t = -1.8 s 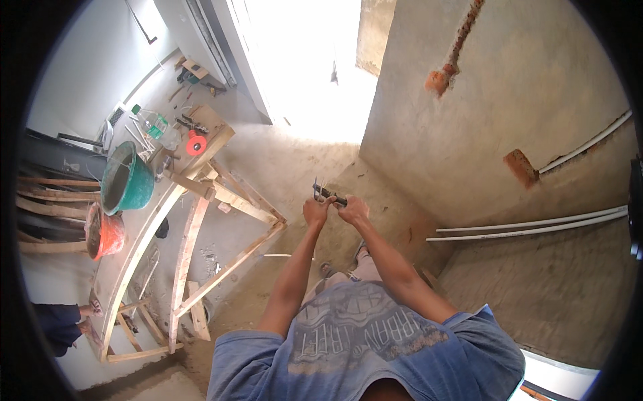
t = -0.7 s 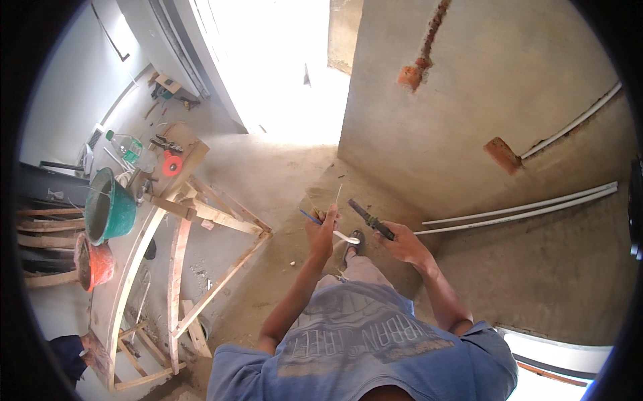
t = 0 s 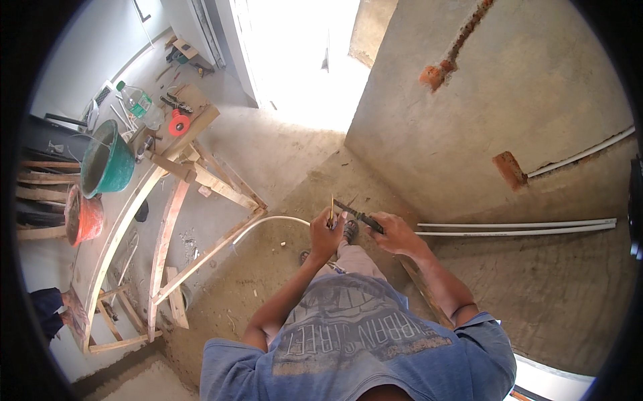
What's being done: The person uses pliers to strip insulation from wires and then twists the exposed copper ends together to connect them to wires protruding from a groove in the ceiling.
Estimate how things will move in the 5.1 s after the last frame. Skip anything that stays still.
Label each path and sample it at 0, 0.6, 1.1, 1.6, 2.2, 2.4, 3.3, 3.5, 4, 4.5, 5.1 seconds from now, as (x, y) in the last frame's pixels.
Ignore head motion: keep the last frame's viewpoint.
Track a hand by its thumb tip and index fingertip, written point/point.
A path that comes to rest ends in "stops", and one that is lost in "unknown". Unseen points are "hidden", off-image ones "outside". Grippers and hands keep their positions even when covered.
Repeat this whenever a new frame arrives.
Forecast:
black and green pliers: (361, 217) (365, 214) (350, 203) (359, 189) (381, 156) (394, 149) (381, 196) (382, 194) (383, 194) (359, 183) (341, 178)
short white cable piece: (289, 219) (354, 244) (331, 227) (334, 228) (333, 211) (324, 207) (343, 215) (341, 199) (308, 215) (317, 216) (337, 220)
left hand: (343, 214)/(331, 226) (363, 216)/(358, 214) (348, 197)/(334, 195) (338, 189)/(330, 188) (374, 184)/(371, 178) (366, 184)/(364, 179) (354, 189)/(352, 187) (360, 192)/(358, 191) (363, 196)/(361, 195) (365, 189)/(353, 183) (342, 176)/(330, 179)
right hand: (369, 230)/(372, 224) (366, 222)/(366, 217) (348, 208)/(353, 204) (355, 196)/(360, 200) (368, 182)/(381, 176) (377, 170)/(387, 172) (385, 211)/(389, 213) (387, 209)/(392, 210) (392, 212)/(394, 203) (368, 194)/(369, 185) (338, 182)/(345, 189)

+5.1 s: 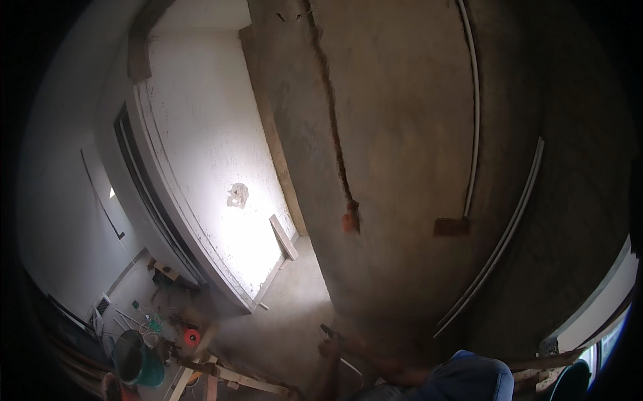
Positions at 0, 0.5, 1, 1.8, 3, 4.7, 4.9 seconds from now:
black and green pliers: (335, 337) (374, 343) (260, 333) (176, 307) hidden hidden hidden
short white cable piece: (352, 367) (332, 384) (289, 367) (261, 355) (298, 312) (396, 359) (403, 343)
left hand: (334, 335)/(327, 342) (298, 367)/(305, 369) (248, 363)/(255, 364) (220, 355)/(225, 354) (272, 293)/(274, 295) unknown
right hand: (333, 341)/(344, 342) (374, 340)/(374, 340) (282, 329)/(283, 332) (199, 325)/(198, 316) (309, 315)/(310, 314) (407, 345)/(408, 343) (412, 321)/(409, 318)

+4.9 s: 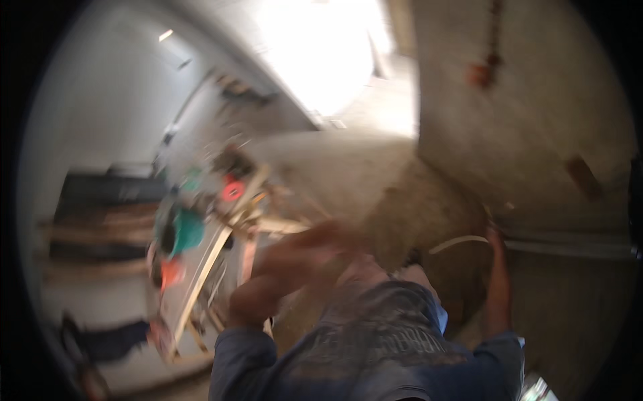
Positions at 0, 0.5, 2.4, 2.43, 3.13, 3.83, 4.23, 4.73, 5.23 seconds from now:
black and green pliers: hidden (218, 165) (597, 71) hidden hidden hidden hidden hidden hidden
short white cable piece: (462, 240) (464, 196) stops
left hand: (307, 221)/(314, 223) (325, 250)/(333, 247) unknown
right hand: (484, 227)/(483, 219) (372, 160)/(369, 154) (561, 129)/(557, 112) (565, 127)/(563, 109) unknown

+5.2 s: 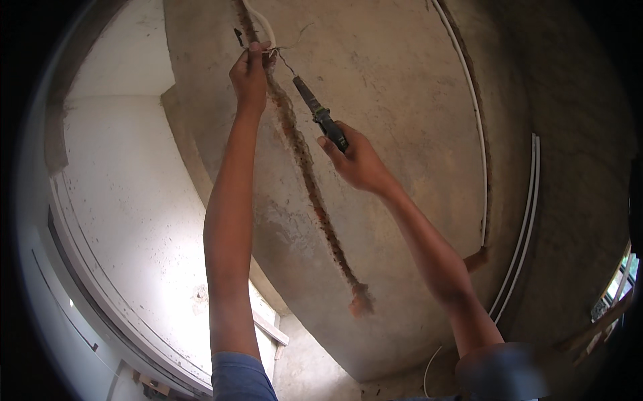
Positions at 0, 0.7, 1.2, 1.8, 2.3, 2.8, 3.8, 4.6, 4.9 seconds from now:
black and green pliers: (321, 115) (314, 123) (338, 100) (324, 90) (326, 121) (329, 115) (310, 122) (327, 93) (357, 77)
long white cable with exposed wires: (271, 40) (263, 36) (250, 55) (249, 63) (268, 46) (271, 37) (259, 58) (257, 63) (265, 48)
left hand: (259, 45)/(271, 44) (296, 53)/(293, 42) (273, 77)/(273, 69) (267, 87)/(272, 79) (281, 73)/(293, 65) (285, 66)/(295, 59) (272, 86)/(279, 76) (264, 87)/(276, 78) (289, 65)/(293, 61)
right hand: (321, 140)/(331, 146) (313, 149)/(322, 145) (345, 105)/(344, 113) (327, 88)/(337, 98) (336, 117)/(327, 134) (346, 114)/(343, 132) (309, 126)/(309, 143) (332, 89)/(343, 107) (366, 72)/(375, 91)

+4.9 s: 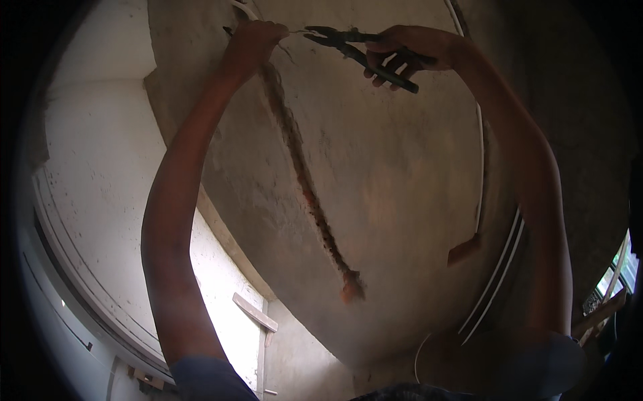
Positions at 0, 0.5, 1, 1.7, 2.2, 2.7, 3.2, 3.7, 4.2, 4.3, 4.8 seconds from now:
black and green pliers: (356, 49) (353, 45) (312, 9) (305, 6) (286, 0) outside (344, 75) (315, 117) (321, 75) (324, 55) (307, 2)
long white cable with exposed wires: (252, 17) (236, 3) outside (241, 4) outside outside outside (250, 3) (238, 6) outside outside
left hand: (278, 36)/(283, 32) (274, 8)/(276, 9) (274, 1)/(277, 3) (289, 8)/(280, 14) (304, 4)/(267, 16) (292, 0)/(260, 18) (262, 19)/(275, 3) (276, 37)/(284, 9) (269, 16)/(243, 12) (268, 5)/(240, 6) outside
right hand: (366, 44)/(374, 65) (365, 40)/(351, 58) (318, 26)/(329, 30) (309, 19)/(326, 19) (297, 13)/(317, 16) (286, 12)/(298, 24) (339, 74)/(337, 85) (314, 123)/(305, 137) (315, 94)/(321, 94) (318, 74)/(327, 68) (302, 23)/(313, 13)

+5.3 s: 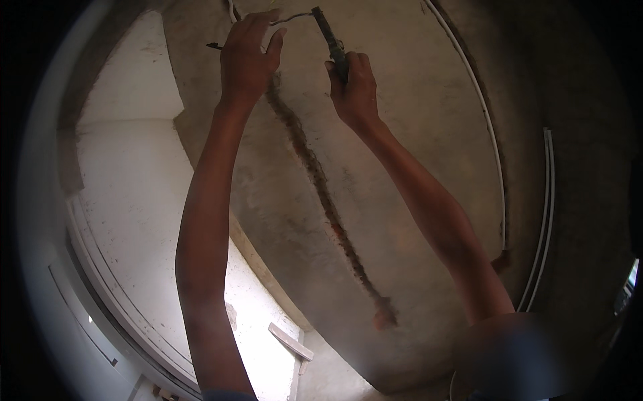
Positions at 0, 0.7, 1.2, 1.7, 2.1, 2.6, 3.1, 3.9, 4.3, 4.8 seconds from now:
black and green pliers: (336, 48) (343, 65) (337, 57) (343, 36) (325, 5) (311, 7) (323, 22) (372, 63) (426, 207) outside
long white cable with exposed wires: (236, 15) (270, 35) (271, 36) (246, 26) (239, 11) (245, 17) (254, 24) (276, 41) (253, 52) hidden
left hand: (285, 29)/(277, 17) (312, 46)/(315, 43) (311, 44)/(315, 41) (315, 29)/(311, 27) (339, 16)/(303, 10) (332, 14)/(289, 26) (342, 27)/(302, 38) (326, 64)/(298, 68) (293, 108)/(296, 98) (402, 385)/(402, 385)
right hand: (329, 67)/(340, 63) (338, 82)/(346, 87) (336, 75)/(344, 71) (346, 51)/(353, 43) (330, 25)/(339, 29) (319, 22)/(334, 25) (316, 35)/(317, 52) (370, 50)/(356, 59) (420, 211)/(415, 220) outside

